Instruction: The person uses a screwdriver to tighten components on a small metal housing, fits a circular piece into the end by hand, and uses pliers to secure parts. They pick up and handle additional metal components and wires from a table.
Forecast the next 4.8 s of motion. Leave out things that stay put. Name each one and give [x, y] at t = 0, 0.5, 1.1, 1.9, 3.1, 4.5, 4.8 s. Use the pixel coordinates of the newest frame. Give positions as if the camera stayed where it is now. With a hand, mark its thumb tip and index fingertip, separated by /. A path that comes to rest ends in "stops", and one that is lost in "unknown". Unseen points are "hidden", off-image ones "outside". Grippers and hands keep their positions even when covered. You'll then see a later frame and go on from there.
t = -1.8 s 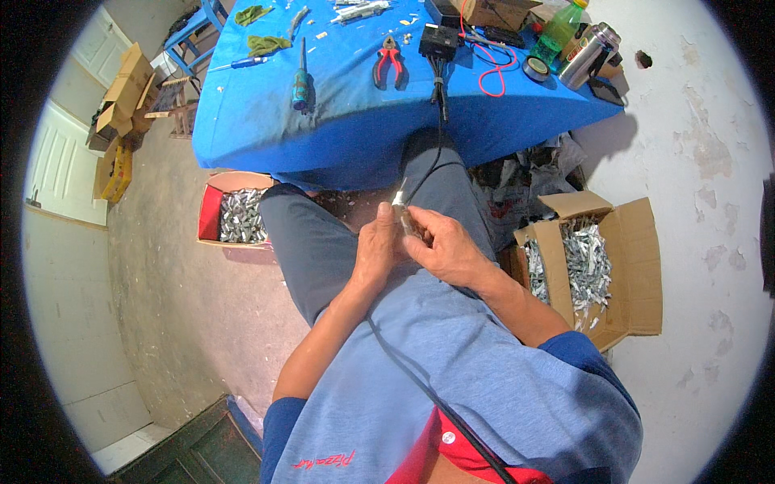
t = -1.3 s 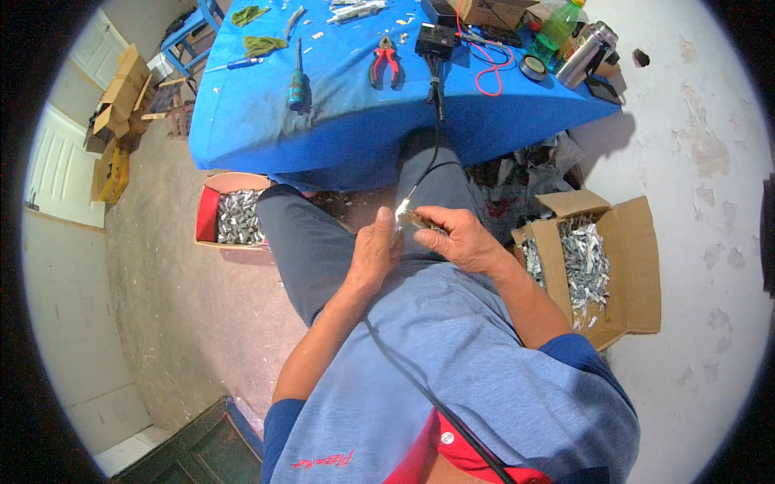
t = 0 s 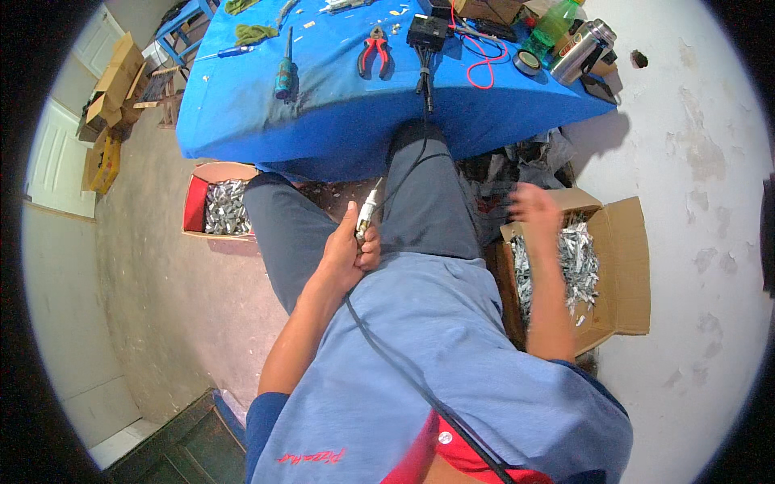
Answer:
small cylindrical metal housing: [362, 229] [371, 237] [383, 216] [374, 215] [386, 232] [380, 235] [364, 236]
white plastic insert with metal tip: [369, 204] [382, 215] [394, 199] [397, 196] [401, 212] [388, 228] [374, 228]
left hand: [348, 202]/[364, 236] [355, 205]/[382, 235] [374, 217]/[387, 244] [352, 209]/[374, 237] [403, 238]/[393, 250] [401, 242]/[399, 252] [383, 238]/[379, 250]
right hand: [522, 196]/[522, 190] [377, 193]/[377, 201] [395, 176]/[397, 193] [408, 169]/[403, 186] [387, 192]/[405, 203] [406, 224]/[407, 218] [386, 232]/[393, 226]

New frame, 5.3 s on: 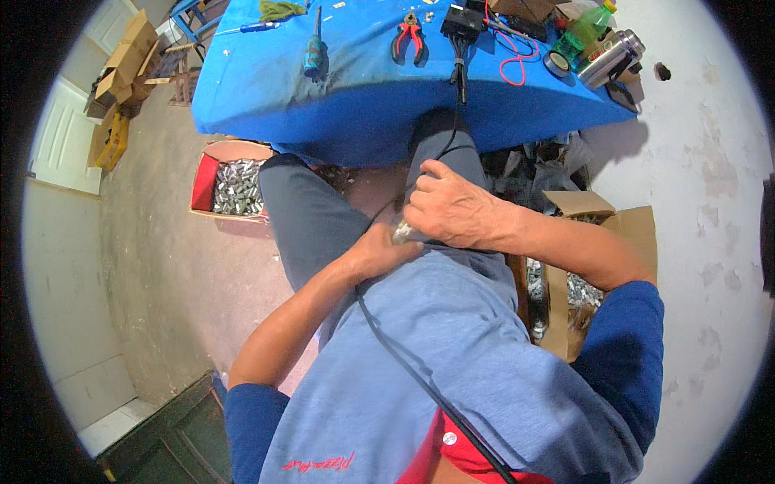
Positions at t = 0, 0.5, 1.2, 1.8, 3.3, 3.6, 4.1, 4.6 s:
small cylindrical metal housing: [400, 235] [399, 225] [390, 224] [400, 226] [411, 228] [408, 227] [413, 221] [415, 224]
white plastic insert with metal tip: [406, 225] [406, 219] [397, 214] [410, 217] [419, 218] [415, 215] [422, 216] [440, 225]
left hand: [423, 246]/[412, 249] [421, 228]/[415, 236] [409, 218]/[408, 233] [418, 223]/[413, 233] [431, 232]/[424, 244] [429, 234]/[422, 242] [434, 226]/[427, 237] [442, 241]/[431, 243]
right hand: [424, 223]/[426, 217] [419, 218]/[426, 211] [404, 216]/[409, 214] [418, 219]/[419, 212] [420, 223]/[419, 217] [424, 219]/[425, 225] [413, 196]/[425, 208] [412, 198]/[427, 214]

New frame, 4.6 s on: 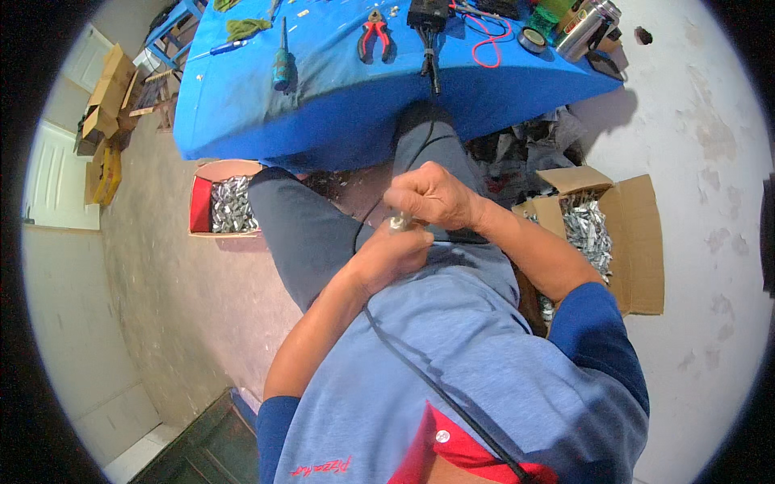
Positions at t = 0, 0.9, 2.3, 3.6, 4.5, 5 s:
small cylindrical metal housing: [398, 224] [438, 250] [407, 229] [400, 222] [377, 215] [365, 216]
white plastic insert with metal tip: [426, 222] [465, 237] hidden hidden hidden hidden
left hand: [429, 237]/[418, 241] [448, 256]/[438, 257] [427, 214]/[405, 241] [414, 224]/[409, 226] [405, 213]/[392, 233] [389, 211]/[381, 232]
right hand: [391, 199]/[410, 212] [433, 209]/[450, 244] [605, 196]/[611, 192] [411, 220]/[406, 212] [390, 87]/[400, 68] [346, 44]/[387, 21]

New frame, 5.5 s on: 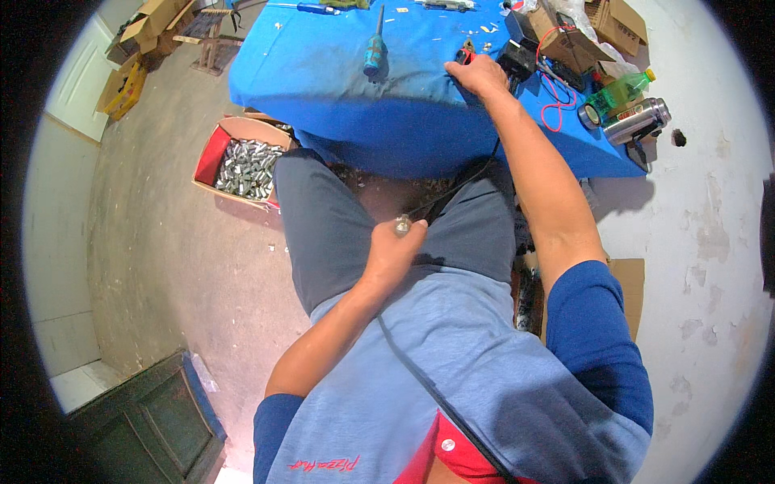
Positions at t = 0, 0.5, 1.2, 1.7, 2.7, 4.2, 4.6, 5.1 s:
small cylindrical metal housing: [402, 225] [398, 224] [414, 230] [418, 236] [420, 238] [421, 238] [424, 240] [433, 246]
red and black pliers: [466, 56] [525, 125] [477, 250] [473, 248] [473, 255] [474, 255] [483, 251] [474, 224]
left hand: [423, 223]/[414, 245] [424, 225]/[409, 245] [439, 237]/[429, 249] [441, 243]/[444, 251] [439, 246]/[442, 250] [439, 248]/[440, 256] [441, 243]/[432, 259] [440, 251]/[438, 247]
right hand: [449, 67]/[472, 67] [543, 147]/[490, 118] [485, 279]/[470, 243] [486, 275]/[474, 236] [485, 282]/[475, 251] [487, 282]/[470, 251] [486, 274]/[474, 255] [447, 242]/[441, 230]

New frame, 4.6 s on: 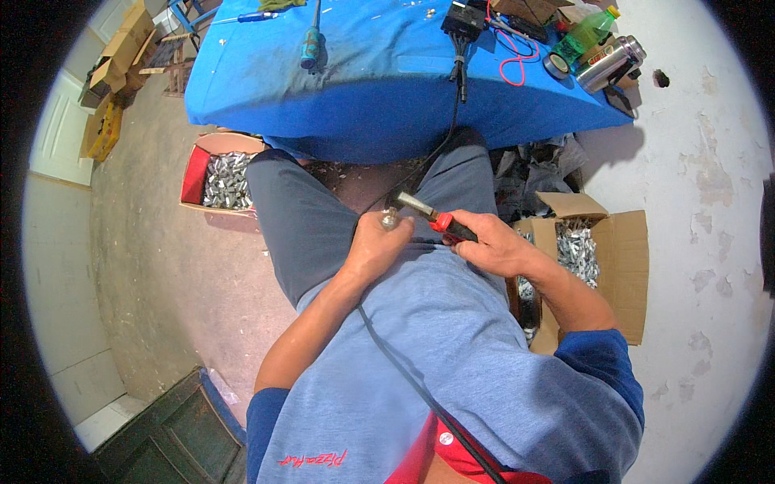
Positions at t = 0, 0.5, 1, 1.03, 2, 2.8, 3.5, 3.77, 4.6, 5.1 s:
small cylindrical metal housing: [390, 220] [399, 225] [400, 228] [399, 228] [401, 226] [409, 241] [407, 231] [403, 230] [409, 233] [412, 236]
red and black pliers: [441, 221] [414, 194] [416, 183] [416, 184] [417, 197] [429, 221] [447, 213] [463, 212] [458, 225] [456, 225]
left hand: [408, 221]/[402, 238] [410, 229]/[409, 225] [420, 234]/[422, 238] [420, 234]/[422, 237] [419, 233]/[413, 246] [427, 251]/[420, 246] [421, 236]/[409, 245] [415, 230]/[399, 238] [411, 237]/[403, 234] [410, 240]/[401, 237]
right hand: [459, 246]/[444, 227] [405, 218]/[399, 207] [410, 219]/[402, 211] [410, 219]/[401, 211] [414, 227]/[404, 218] [421, 239]/[407, 226] [447, 244]/[430, 220] [489, 244]/[467, 202] [497, 241]/[471, 201] [497, 235]/[469, 200]

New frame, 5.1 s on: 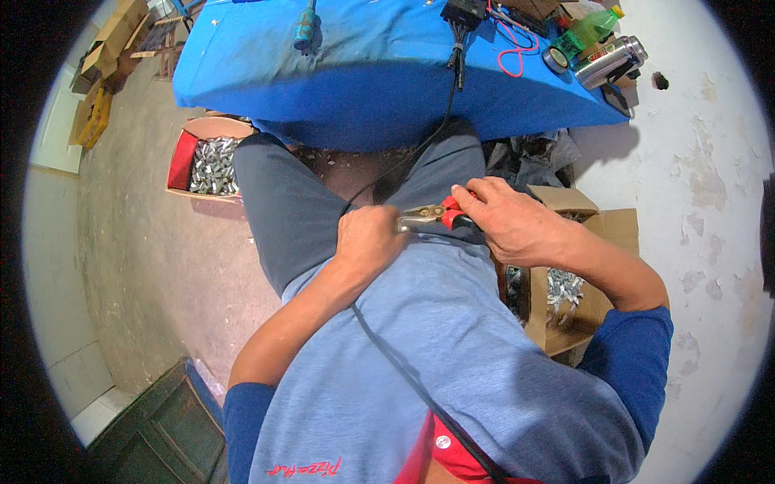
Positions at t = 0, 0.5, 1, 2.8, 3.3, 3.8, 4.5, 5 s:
small cylindrical metal housing: [402, 225] [402, 221] [398, 223] [378, 209] [378, 211] [384, 211] [380, 207] [380, 206]
red and black pliers: [449, 214] [447, 216] [441, 220] [433, 216] [431, 220] [426, 227] stops
left hand: [400, 229]/[391, 225] [402, 226]/[391, 224] [400, 228]/[392, 225] [411, 215]/[415, 217] [412, 217]/[415, 220] [407, 216]/[398, 226] [406, 215]/[408, 221] [403, 215]/[401, 220]
right hand: [490, 226]/[463, 189] [489, 233]/[466, 195] [481, 232]/[462, 206] [477, 238]/[444, 237] [473, 243]/[445, 243] [461, 257]/[452, 256] [468, 255]/[452, 255] [462, 258]/[450, 258]

